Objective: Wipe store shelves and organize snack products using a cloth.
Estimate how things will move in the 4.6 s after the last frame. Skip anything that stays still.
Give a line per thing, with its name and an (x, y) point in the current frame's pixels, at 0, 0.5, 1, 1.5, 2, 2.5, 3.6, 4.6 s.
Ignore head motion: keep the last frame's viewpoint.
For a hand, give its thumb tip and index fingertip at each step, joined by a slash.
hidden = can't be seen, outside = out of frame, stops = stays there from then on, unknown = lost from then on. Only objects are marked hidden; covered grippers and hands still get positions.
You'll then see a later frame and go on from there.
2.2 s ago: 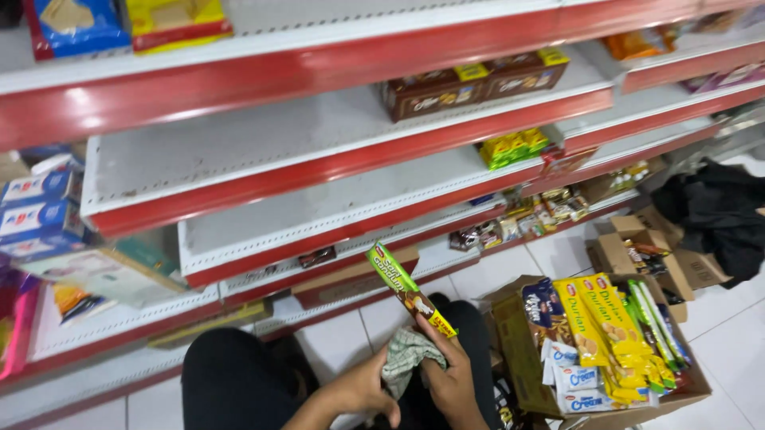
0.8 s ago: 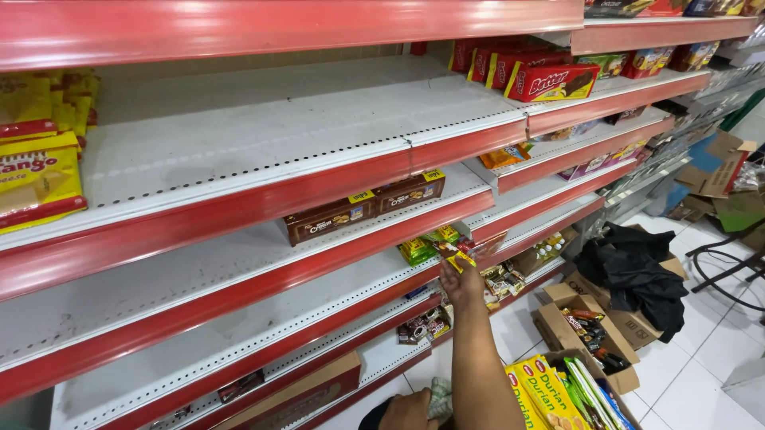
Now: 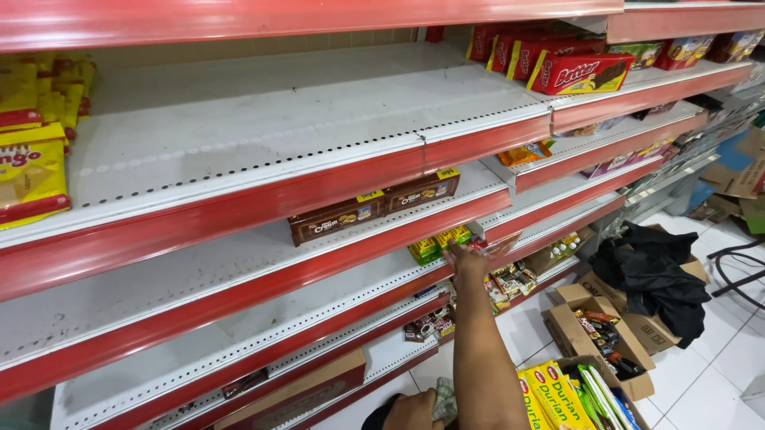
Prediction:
green checked cloth: (445, 400) (440, 397) (462, 397) (480, 410) (470, 398) (376, 416) outside outside
green Sari Gandum biscuit packet: hidden hidden hidden (597, 393) (604, 401) outside outside outside
left hand: (436, 424)/(428, 402) (438, 421)/(428, 396) (447, 419)/(443, 394) (464, 425)/(461, 401) (456, 401)/(453, 374) (339, 424)/(350, 414) outside outside
right hand: (453, 243)/(458, 244) (452, 238)/(474, 252) (514, 344)/(518, 358) (604, 421)/(622, 417) (618, 425)/(612, 426) outside outside outside

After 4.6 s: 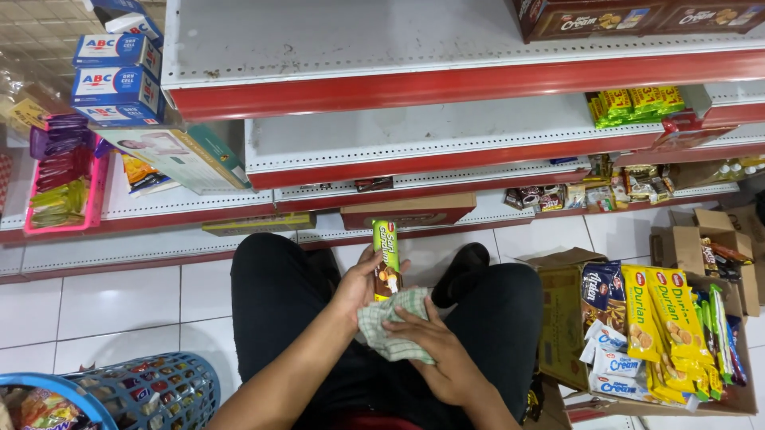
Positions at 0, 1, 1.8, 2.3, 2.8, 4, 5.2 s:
green checked cloth: (396, 326) (387, 334) (494, 285) (537, 292) (527, 281) (529, 276) (580, 291)
green Sari Gandum biscuit packet: (386, 268) (360, 243) (541, 240) (626, 178) (589, 133) (581, 122) (607, 112)
left hand: (373, 246)/(391, 241) (348, 228)/(359, 225) (481, 287)/(487, 273) (512, 282)/(529, 275) (509, 281)/(522, 267) (517, 278)/(523, 266) (555, 291)/(582, 280)
right hand: (414, 361)/(392, 334) (396, 356)/(380, 339) (542, 290)/(545, 265) (644, 206)/(647, 198) (600, 139)/(604, 133) (587, 104)/(606, 94) (709, 348)/(729, 348)

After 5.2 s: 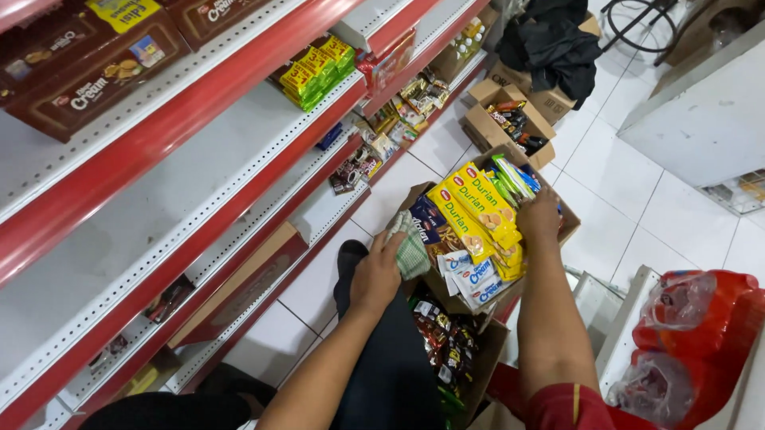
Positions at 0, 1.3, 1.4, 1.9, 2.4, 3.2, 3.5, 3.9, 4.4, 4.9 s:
green checked cloth: (408, 246) (257, 339) (269, 350) (291, 343) (239, 411) (205, 399) outside outside (326, 348) (375, 279)
green Sari Gandum biscuit packet: (514, 180) outside outside outside outside outside outside outside (227, 324) (367, 128)
left hand: (391, 261)/(402, 235) (189, 397)/(203, 370) (203, 406)/(217, 372) (208, 413)/(214, 379) (191, 415)/(232, 383) (200, 390)/(248, 352) (148, 390)/(197, 352) (175, 389)/(173, 366) (308, 349)/(295, 336) (351, 279)/(354, 272)
right hand: (529, 196)/(540, 185) (309, 350)/(315, 317) (314, 338)/(301, 329) (309, 349)/(298, 327) (284, 428)/outside (242, 408)/(180, 385) outside outside/(237, 428) (331, 337)/(313, 303) (402, 142)/(415, 118)

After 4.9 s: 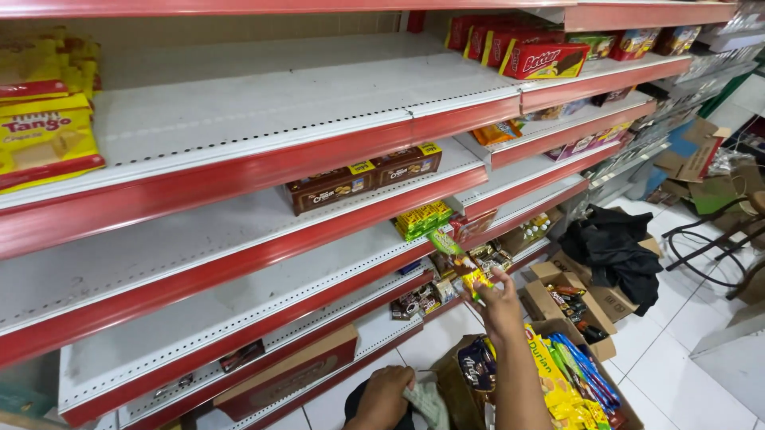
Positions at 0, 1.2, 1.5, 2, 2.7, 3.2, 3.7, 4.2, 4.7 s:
green checked cloth: (427, 400) (436, 373) (433, 378) (450, 376) (463, 388) (444, 362) (346, 382) outside outside
green Sari Gandum biscuit packet: (461, 263) (439, 214) (441, 211) (441, 211) (441, 211) (441, 211) hidden hidden hidden
green Sari Gandum biscuit packet: hidden hidden hidden hidden (573, 378) (600, 401) (325, 416) outside outside
left hand: (403, 393)/(408, 387) (413, 380)/(416, 369) (411, 381)/(413, 372) (440, 377)/(439, 365) (441, 387)/(441, 372) (414, 369)/(414, 366) (314, 403)/(328, 396) outside outside
right hand: (477, 284)/(489, 270) (441, 218)/(442, 228) (435, 215)/(443, 233) (439, 347)/(438, 346) (582, 401)/(597, 408) (600, 412)/(612, 410) outside/(342, 428) outside outside

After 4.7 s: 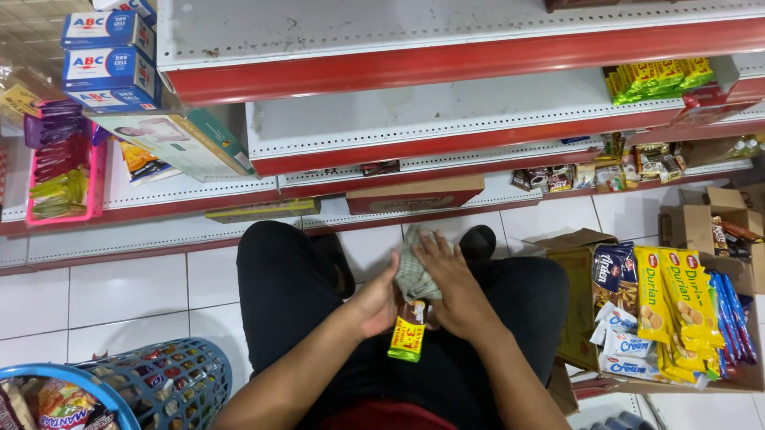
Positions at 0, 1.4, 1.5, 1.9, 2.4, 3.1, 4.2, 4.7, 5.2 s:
green checked cloth: (417, 269) (403, 337) (418, 334) (481, 288) (569, 269) (545, 272) hidden hidden (549, 284)
green Sari Gandum biscuit packet: (411, 311) (373, 230) (384, 230) (482, 223) (680, 178) (699, 102) (695, 90) (688, 93) (734, 101)
left hand: (397, 259)/(422, 257) (357, 209)/(367, 208) (370, 215)/(372, 209) (479, 299)/(477, 258) (534, 277)/(541, 258) (522, 278)/(528, 256) unknown
right hand: (440, 296)/(414, 246) (426, 367)/(395, 335) (423, 345)/(411, 325) (479, 294)/(487, 264) (662, 224)/(671, 213) (676, 106)/(703, 105) (653, 108)/(674, 93) (662, 96)/(669, 83) (677, 126)/(694, 109)

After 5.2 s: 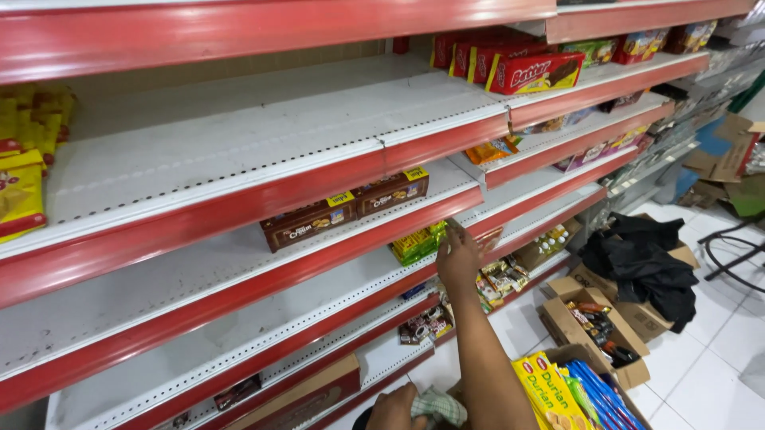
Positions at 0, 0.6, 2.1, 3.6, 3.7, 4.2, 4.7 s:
green checked cloth: (439, 407) (444, 395) outside outside outside outside (392, 419)
green Sari Gandum biscuit packet: hidden (584, 378) outside outside (271, 425) (286, 409) (391, 346)
left hand: (422, 425)/(415, 397) (432, 392)/(420, 375) outside/(313, 428) (269, 429)/(308, 415) (245, 417)/(284, 395) (281, 411)/(286, 394) (375, 423)/(380, 389)
right hand: (444, 243)/(447, 230) (605, 405)/(609, 402) outside/(361, 417) outside/(262, 429) outside outside (405, 423)/(404, 383)

